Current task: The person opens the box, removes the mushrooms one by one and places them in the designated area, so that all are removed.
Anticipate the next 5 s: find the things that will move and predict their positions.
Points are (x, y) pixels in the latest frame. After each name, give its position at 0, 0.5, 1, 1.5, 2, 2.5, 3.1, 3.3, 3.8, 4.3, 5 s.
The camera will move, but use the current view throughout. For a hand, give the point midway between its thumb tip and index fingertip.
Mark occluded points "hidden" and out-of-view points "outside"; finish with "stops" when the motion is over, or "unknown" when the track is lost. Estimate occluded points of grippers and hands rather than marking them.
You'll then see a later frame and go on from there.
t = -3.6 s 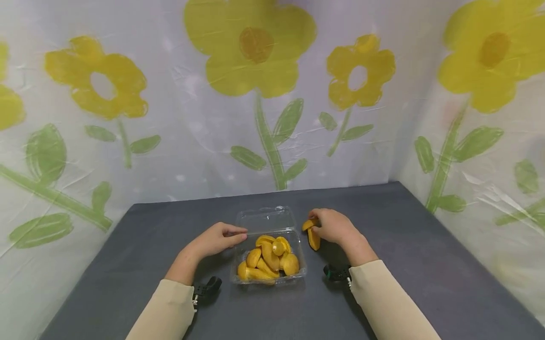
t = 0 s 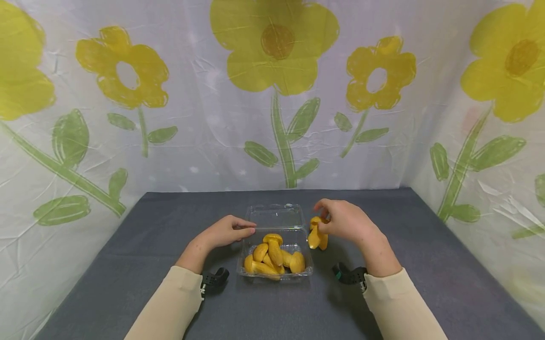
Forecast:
yellow toy mushroom: (315, 233) (324, 228) (340, 230) stops
right hand: (312, 219) (321, 220) (330, 220) (333, 222) (333, 224) (323, 219) (283, 235) (273, 243) (268, 255) (267, 255) (271, 249)

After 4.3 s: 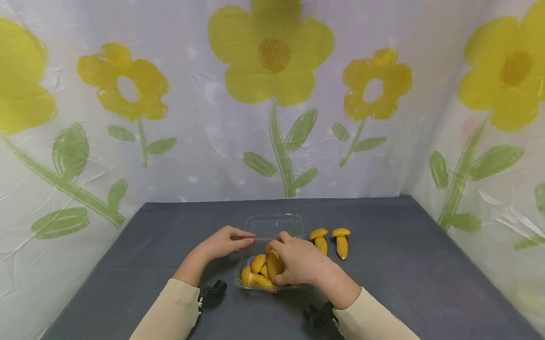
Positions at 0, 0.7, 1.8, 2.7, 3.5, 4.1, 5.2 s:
yellow toy mushroom: (274, 263) (275, 260) (279, 262) (280, 264) (297, 251) (310, 246) (347, 231)
right hand: (265, 265) (270, 259) (269, 263) (272, 253) (289, 236) (303, 233) (338, 216)

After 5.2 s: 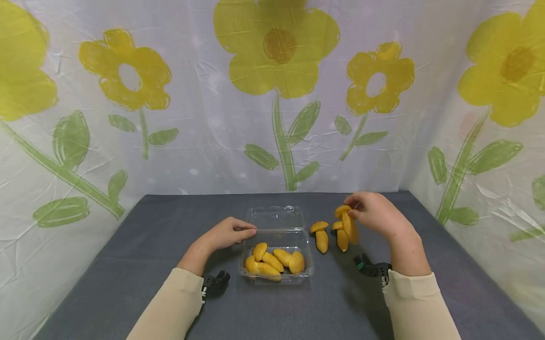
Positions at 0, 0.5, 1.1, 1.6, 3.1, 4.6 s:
yellow toy mushroom: (348, 224) (364, 224) (365, 231) (364, 236) hidden (366, 232)
right hand: (340, 209) (356, 213) (361, 220) (358, 227) (314, 220) (290, 265)

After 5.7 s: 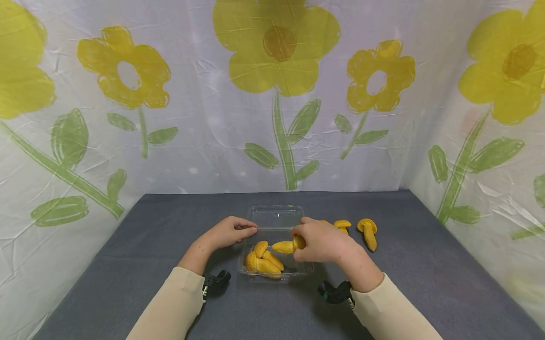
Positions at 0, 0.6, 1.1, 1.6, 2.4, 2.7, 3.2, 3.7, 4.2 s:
yellow toy mushroom: (290, 246) (296, 250) (309, 249) (322, 247) (323, 260) (321, 257) (322, 264) stops
right hand: (289, 246) (294, 243) (303, 240) (316, 234) (316, 250) (320, 249) (318, 257) stops

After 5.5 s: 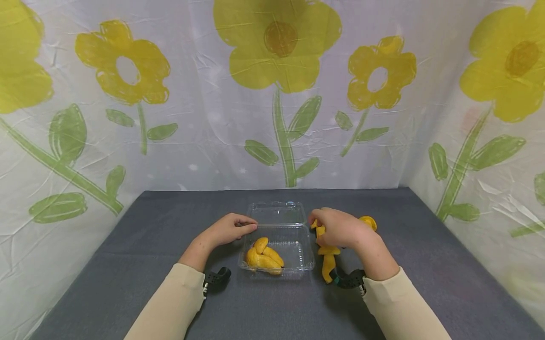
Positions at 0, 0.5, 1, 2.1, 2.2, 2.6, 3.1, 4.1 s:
yellow toy mushroom: (262, 261) (262, 261) (262, 261) (261, 262) (262, 261) (271, 255) (278, 244) (315, 225)
right hand: (308, 234) (291, 233) (271, 246) (264, 264) (265, 261) (273, 251) (280, 247) (313, 234)

